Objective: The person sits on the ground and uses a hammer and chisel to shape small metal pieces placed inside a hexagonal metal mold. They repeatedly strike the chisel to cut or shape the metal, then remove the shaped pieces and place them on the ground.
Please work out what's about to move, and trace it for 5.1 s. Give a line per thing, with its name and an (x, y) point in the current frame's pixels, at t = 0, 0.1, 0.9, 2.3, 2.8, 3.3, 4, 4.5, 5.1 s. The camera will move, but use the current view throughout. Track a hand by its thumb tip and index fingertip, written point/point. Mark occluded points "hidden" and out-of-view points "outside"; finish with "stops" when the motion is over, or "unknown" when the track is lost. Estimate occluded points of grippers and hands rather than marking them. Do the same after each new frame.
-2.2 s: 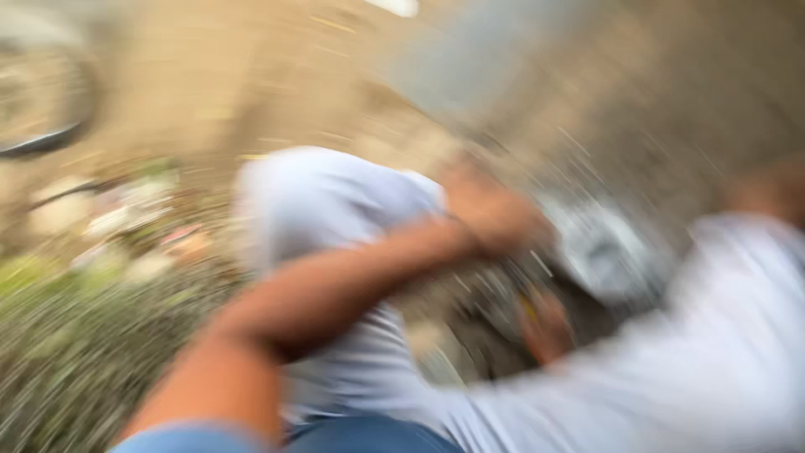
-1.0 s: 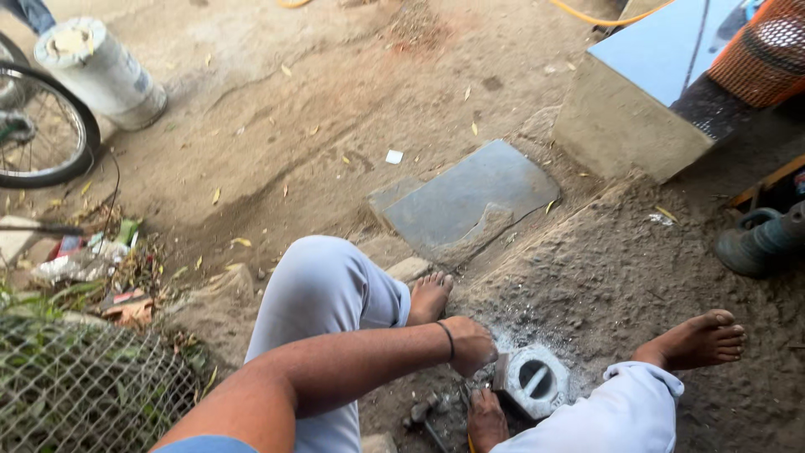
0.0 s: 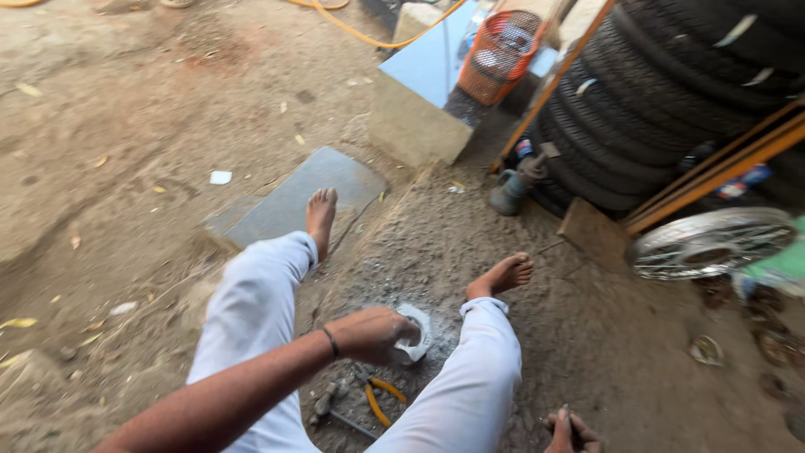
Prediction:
ball-peen hammer: (341, 418) (341, 418) (341, 418) (369, 369) (412, 319) (413, 307) stops
small curved metal piece: hidden hidden (430, 304) (391, 332) stops
left hand: (405, 358)/(417, 346) (415, 362)/(423, 349) (439, 293)/(441, 295) (387, 331)/(392, 328) (386, 324)/(393, 322) (389, 329)/(392, 326) stops
right hand: (561, 402)/(567, 412) (572, 406)/(577, 416) (436, 313)/(448, 308) (363, 383)/(368, 398) (406, 334)/(409, 350) (412, 323)/(407, 334) (409, 326)/(403, 343) stops

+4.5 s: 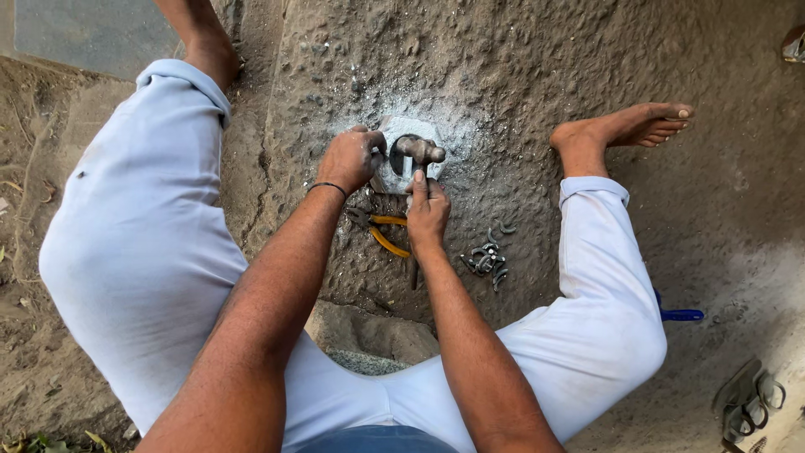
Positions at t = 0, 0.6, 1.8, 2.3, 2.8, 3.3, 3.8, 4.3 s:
ball-peen hammer: (419, 174) (413, 171) (409, 175) (363, 211) (370, 242) stops
small curved metal piece: (382, 154) (381, 156) (382, 156) (388, 140) (442, 159) (435, 170) (429, 176) (419, 184)
left hand: (379, 158)/(383, 151) (377, 156)/(376, 151) (377, 155)/(380, 150) (386, 137)/(384, 132) (432, 146)/(433, 149) (411, 108)/(402, 97) (455, 97)/(447, 77) (451, 97)/(446, 76)
right hand: (418, 164)/(405, 188) (410, 167)/(406, 187) (406, 170)/(409, 182) (369, 202)/(381, 208) (431, 158)/(440, 148) (422, 163)/(431, 159) (420, 171)/(423, 166) (406, 174)/(413, 171)

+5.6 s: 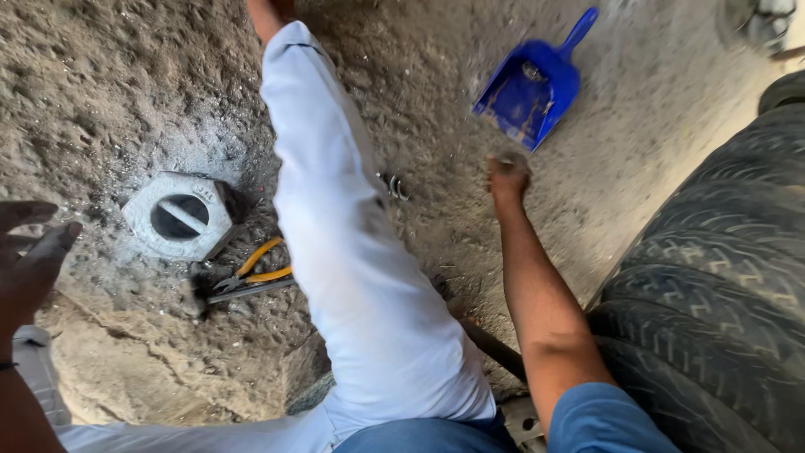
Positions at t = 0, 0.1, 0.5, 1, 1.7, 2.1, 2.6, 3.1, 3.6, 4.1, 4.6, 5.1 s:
small curved metal piece: hidden hidden hidden hidden hidden hidden hidden (433, 56) (91, 198) (16, 177) (157, 237) (182, 246)
left hand: (84, 217)/(52, 209) (80, 224)/(52, 216) (106, 249)/(80, 229) (118, 251)/(91, 220) (128, 224)/(102, 202) (95, 258)/(68, 224) (129, 251)/(108, 217) (104, 216)/(75, 184) (117, 233)/(90, 224) (16, 194)/(18, 198) (135, 242)/(145, 243) (167, 260)/(186, 244)
right hand: (479, 156)/(485, 158) (447, 168)/(453, 168) (373, 210)/(378, 207) (352, 178)/(360, 165) (405, 186)/(411, 180) (370, 173)/(376, 170) (365, 155)/(364, 149) (432, 60)/(430, 57) (107, 204)/(103, 195) (185, 290)/(171, 268) (222, 310)/(206, 288) (249, 289)/(234, 269)

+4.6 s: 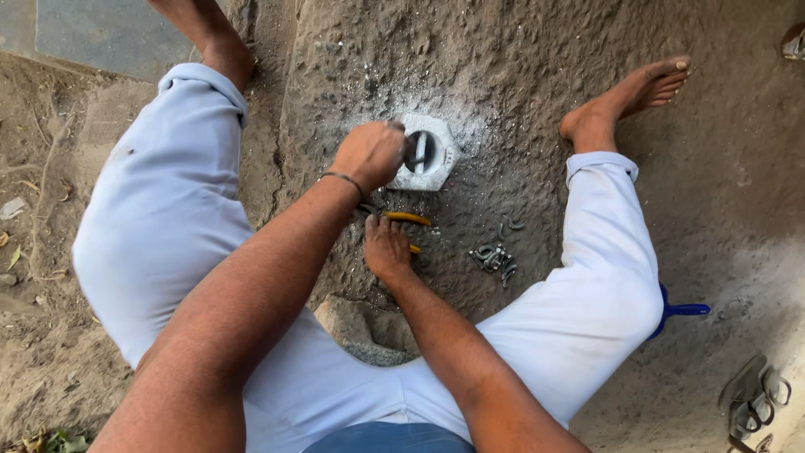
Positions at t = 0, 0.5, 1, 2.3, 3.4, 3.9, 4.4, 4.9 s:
ball-peen hammer: (371, 224) (375, 226) (396, 230) (473, 193) (424, 201) (418, 204) (412, 205) (383, 248)
small curved metal piece: (414, 157) (405, 174) (408, 163) (407, 166) (405, 166) (402, 170) (396, 165) (408, 170)
left hand: (402, 146)/(401, 151) (391, 171)/(405, 174) (403, 155)/(400, 157) (393, 163)/(407, 165) (395, 161)/(407, 164) (392, 159)/(408, 156) (384, 138)/(401, 137) (392, 161)/(412, 164)
right hand: (362, 229)/(368, 204) (376, 232)/(380, 209) (392, 239)/(403, 244) (451, 202)/(440, 223) (417, 201)/(413, 224) (415, 197)/(411, 220) (408, 200)/(406, 222) (371, 248)/(385, 255)

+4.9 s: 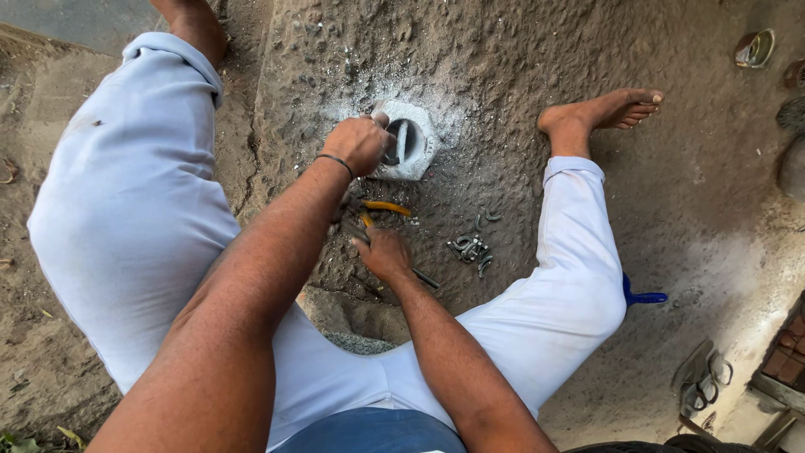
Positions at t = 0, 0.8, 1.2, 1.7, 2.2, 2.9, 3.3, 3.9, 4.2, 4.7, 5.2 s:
small curved metal piece: (389, 157) (410, 161) (470, 138) (434, 158) (417, 169) (420, 166) (416, 170) (424, 162) (433, 137) (430, 116) (433, 157)
left hand: (372, 148)/(392, 151) (406, 155)/(410, 149) (432, 105)/(430, 77) (444, 79)/(428, 64) (418, 82)/(425, 81) (412, 88)/(415, 91) (411, 94)/(412, 94) (411, 99)/(412, 98) (404, 100)/(400, 112) (400, 99)/(408, 101) (402, 99)/(405, 97)
right hand: (350, 237)/(364, 244) (416, 162)/(415, 156) (444, 138)/(452, 136) (415, 157)/(423, 150) (412, 163)/(418, 159) (413, 161)/(421, 157) (411, 163)/(420, 159) (413, 158)/(421, 155) (440, 138)/(442, 140) (450, 131)/(449, 124) (422, 150)/(428, 147)

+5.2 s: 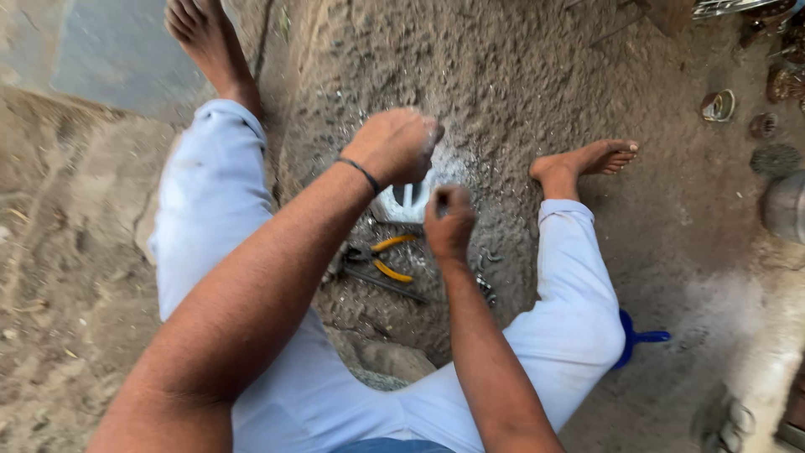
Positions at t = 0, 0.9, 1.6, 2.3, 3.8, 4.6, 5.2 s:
small curved metal piece: (441, 203) (663, 249) hidden hidden hidden hidden hidden
left hand: (416, 154)/(418, 153) (382, 159)/(385, 133) (364, 180)/(367, 157) (358, 176)/(362, 155) (352, 198)/(358, 176) (412, 205)/(414, 179) (477, 199)/(482, 185)
right hand: (431, 197)/(436, 194) (671, 273)/(669, 271) (575, 375)/(573, 375) (473, 310)/(476, 311) (430, 299)/(450, 283) (476, 285)/(480, 279) (682, 257)/(689, 253)

